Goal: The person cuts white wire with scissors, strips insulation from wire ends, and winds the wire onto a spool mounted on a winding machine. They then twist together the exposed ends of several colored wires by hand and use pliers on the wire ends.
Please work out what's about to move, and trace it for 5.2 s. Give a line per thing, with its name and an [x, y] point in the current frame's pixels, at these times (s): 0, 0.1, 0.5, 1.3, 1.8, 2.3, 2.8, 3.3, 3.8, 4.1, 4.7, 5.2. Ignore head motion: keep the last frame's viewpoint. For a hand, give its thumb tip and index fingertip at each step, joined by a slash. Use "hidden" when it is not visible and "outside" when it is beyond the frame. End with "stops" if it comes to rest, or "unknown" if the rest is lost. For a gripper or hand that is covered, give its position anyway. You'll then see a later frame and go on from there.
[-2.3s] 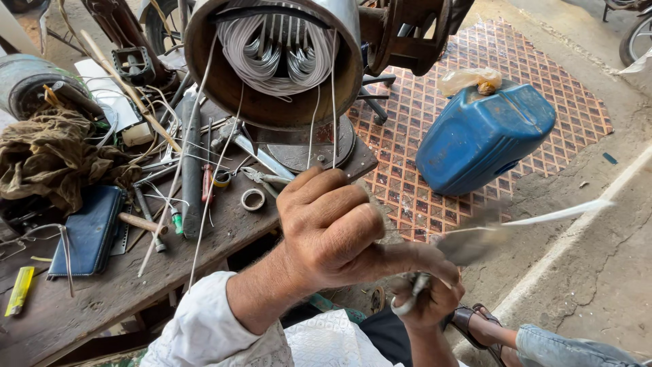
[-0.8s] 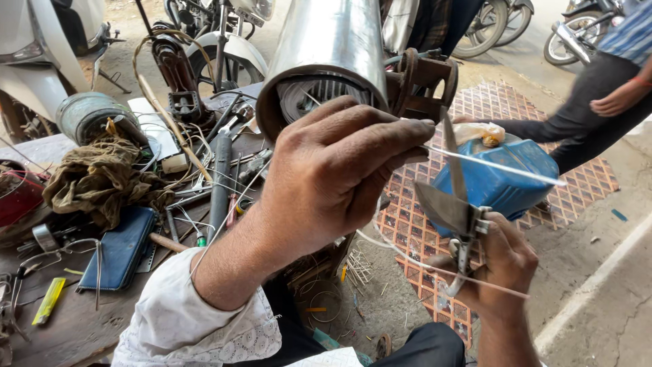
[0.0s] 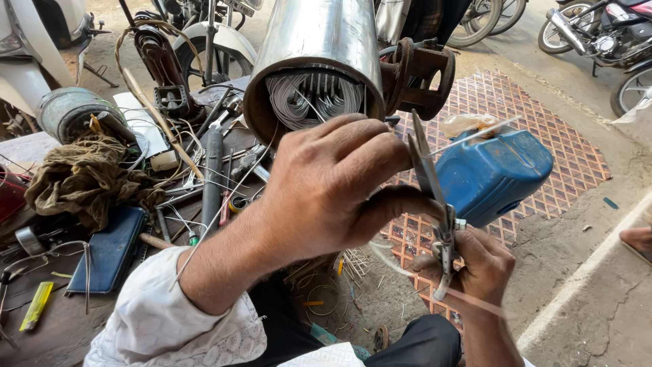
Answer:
large steel scissors: [441, 219] [441, 225] [428, 244] [592, 278] [393, 257] [370, 277] [392, 273] [385, 263] [384, 258] [380, 256] [434, 260] [329, 220]
thick white wire with long copper end: [392, 265] [401, 259] [399, 271] [377, 243] stops
thick white wire with shorter copper end: [226, 199] [226, 199] [226, 199] [169, 177] [214, 190] stops
thin white wire with copper end: [433, 153] [428, 155] [378, 154] [341, 212] stops
thin white wire with copper end: [246, 193] [246, 193] [246, 193] [246, 193] [246, 193] [303, 172] [307, 168] [310, 161] [310, 156] [306, 157] [297, 178] [297, 211]
left hand: [433, 219]/[414, 161] [433, 216]/[417, 163] [414, 238]/[390, 195] [108, 219]/[107, 199] [235, 248]/[248, 227] [348, 237]/[350, 234] [357, 229]/[375, 205] [372, 218]/[376, 197] [369, 237]/[356, 212] [366, 241]/[340, 216] [375, 270]/[343, 221] outside/[310, 346]
right hand: [410, 264]/[438, 242] [410, 265]/[434, 238] [398, 283]/[424, 261] [533, 281]/[513, 280] [378, 293]/[392, 280] [357, 323]/[359, 307] [360, 312]/[375, 286] [350, 305]/[369, 299] [349, 309]/[379, 303] [350, 311]/[371, 302] [405, 298]/[399, 289] [338, 252]/[361, 245]

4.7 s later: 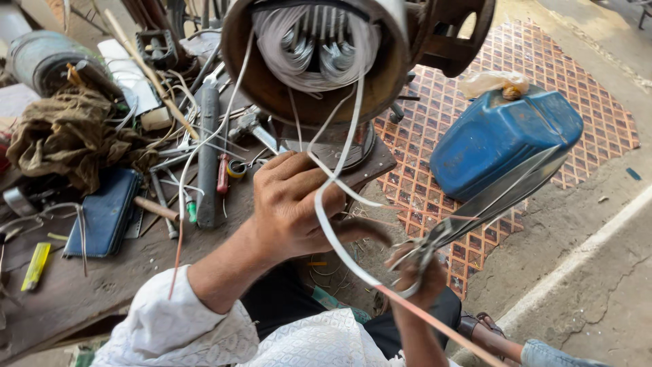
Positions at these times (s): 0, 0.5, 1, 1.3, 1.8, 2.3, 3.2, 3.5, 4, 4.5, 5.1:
large steel scissors: [448, 228] [336, 178] [320, 154] stops
steel motor cylinder with white windings: [316, 43] [316, 43] [316, 43] [316, 43] [316, 43] [316, 43] [316, 43] [316, 43] [316, 43] [327, 13] [330, 20]
thick white wire with long copper end: [319, 199] [319, 199] [319, 199] [319, 199] [319, 199] [319, 199] [325, 154] [213, 178] stops
thick white wire with shorter copper end: [192, 158] [192, 158] [192, 158] [192, 158] [192, 158] [192, 158] [192, 158] [192, 158] [192, 158] [223, 136] [392, 186]
thin white wire with copper end: [321, 165] [321, 165] [321, 165] [345, 158] [344, 161] [320, 145] [363, 200] [363, 200] [363, 200] [363, 200] [291, 153]
thin white wire with copper end: [298, 133] [298, 171] [297, 170] [316, 159] [303, 160] [294, 171] stops
left hand: [382, 236]/[349, 183] outside/[311, 309] [257, 199]/[270, 206] [307, 136]/[323, 155] [297, 230]/[298, 250] [326, 168]/[313, 132] outside [165, 127]/[182, 140] [320, 171]/[336, 182] [210, 117]/[242, 127] [300, 173]/[309, 175]
right hand: [411, 261]/[405, 250] [344, 211]/[369, 204] [346, 164]/[350, 156] [369, 159]/[380, 152] [338, 133]/[341, 118] [436, 278]/[455, 279] [378, 89]/[432, 34] [386, 55]/outside [402, 98]/[428, 95] [359, 89]/[398, 67] [403, 50]/outside

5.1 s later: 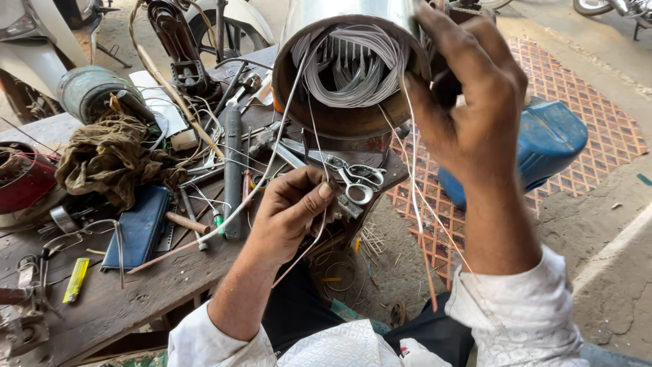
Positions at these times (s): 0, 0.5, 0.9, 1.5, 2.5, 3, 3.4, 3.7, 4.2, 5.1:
steel motor cylinder with white windings: [351, 56] [354, 86] stops
thin white wire with copper end: [324, 168] [311, 191] [313, 191] [338, 181] [341, 176] stops
thin white wire with copper end: [413, 178] [390, 167] [380, 188] [383, 184] [378, 183] stops
left hand: [324, 188]/[331, 189] [317, 250]/[325, 254] [293, 245]/[321, 240] [352, 220]/[350, 215] [364, 233]/[370, 231] [371, 241]/[372, 239] [371, 239]/[372, 237] stops
right hand: [414, 77]/[434, 25] [389, 195]/[392, 166] [381, 254]/[383, 230] [373, 255]/[375, 239] [380, 247]/[378, 243] [382, 253]/[403, 238] [385, 250]/[385, 232] [372, 249]/[399, 237] [373, 258]/[383, 237] [377, 253]/[389, 242]

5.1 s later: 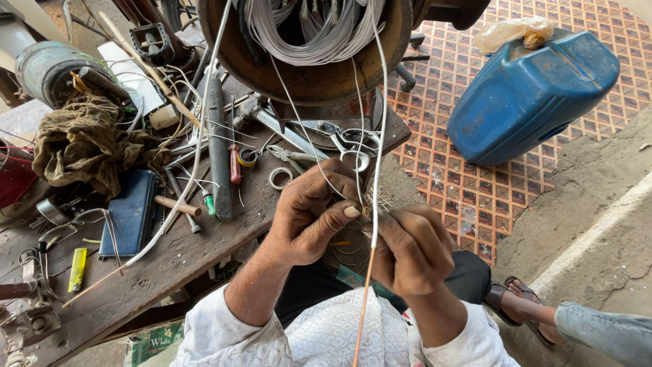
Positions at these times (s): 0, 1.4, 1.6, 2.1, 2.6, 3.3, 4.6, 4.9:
thin white wire with copper end: [311, 145] [310, 140] [309, 140] [310, 138] [307, 139] [314, 140] [311, 134] [299, 125]
thin white wire with copper end: [361, 143] [363, 137] [362, 134] [365, 135] [363, 136] [366, 125] [360, 133] [353, 136]
right hand: [367, 226]/[379, 212] [392, 232]/[386, 215] [367, 236]/[391, 214] [373, 224]/[392, 219] [371, 242]/[379, 224] [369, 223]/[367, 224] [373, 237]/[373, 249] [375, 230]/[369, 249]

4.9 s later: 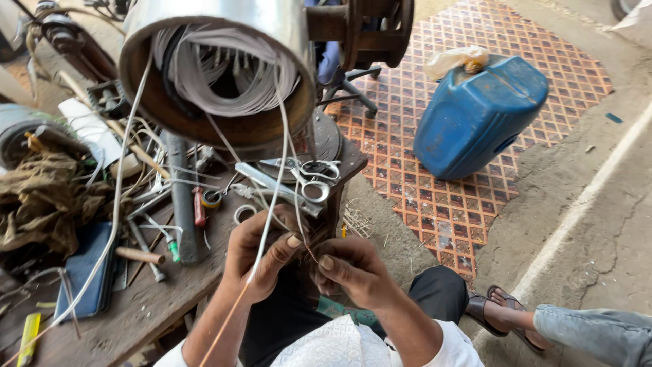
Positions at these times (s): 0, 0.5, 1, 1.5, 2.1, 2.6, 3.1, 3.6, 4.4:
dark-handled pliers: [253, 194] [253, 194] [253, 194] [253, 194] [253, 194] [253, 194] [253, 194] [243, 194] [357, 224]
thin white wire with copper end: [242, 168] [233, 147] [231, 131] [248, 137] [265, 142] [266, 151] [262, 149] [262, 149] [254, 145]
thin white wire with copper end: [295, 173] [291, 141] [271, 135] [284, 160] [273, 142] [275, 152] [275, 149] [271, 147] [267, 145]
left hand: [298, 239]/[299, 238] [287, 264]/[301, 246] [273, 208]/[283, 191] [243, 146]/[253, 126] [230, 192]/[228, 177] [301, 216]/[315, 210] [291, 195]/[305, 195] [272, 214]/[292, 199] [307, 218]/[317, 219]
right hand: [323, 260]/[323, 279] [323, 273]/[325, 277] [339, 270]/[339, 282] [349, 256]/[353, 270] [372, 223]/[348, 235] [343, 240]/[324, 239] [343, 269]/[332, 281] [268, 217]/[274, 204] [353, 256]/[348, 249]

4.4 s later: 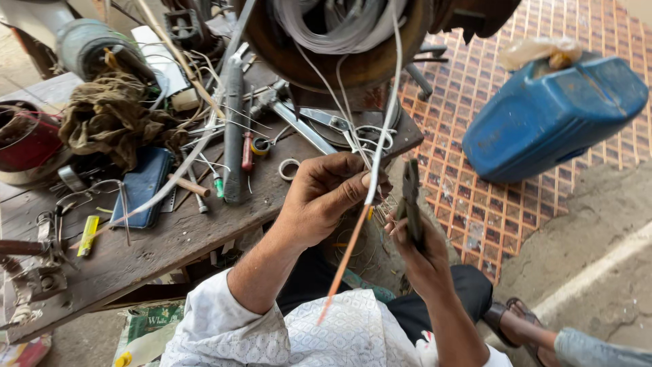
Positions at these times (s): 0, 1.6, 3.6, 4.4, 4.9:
dark-handled pliers: [410, 199] [404, 231] hidden [425, 244] [419, 239]
thin white wire with copper end: [331, 92] [333, 120] hidden [323, 101] [333, 107]
thin white wire with copper end: [344, 94] [348, 119] hidden [336, 107] [345, 106]
left hand: [369, 178]/[377, 183] [376, 200]/[380, 201] unknown
right hand: [396, 230]/[391, 222] [393, 261]/[423, 238] [401, 261]/[422, 235] [400, 283]/[398, 257] [396, 267]/[419, 254]

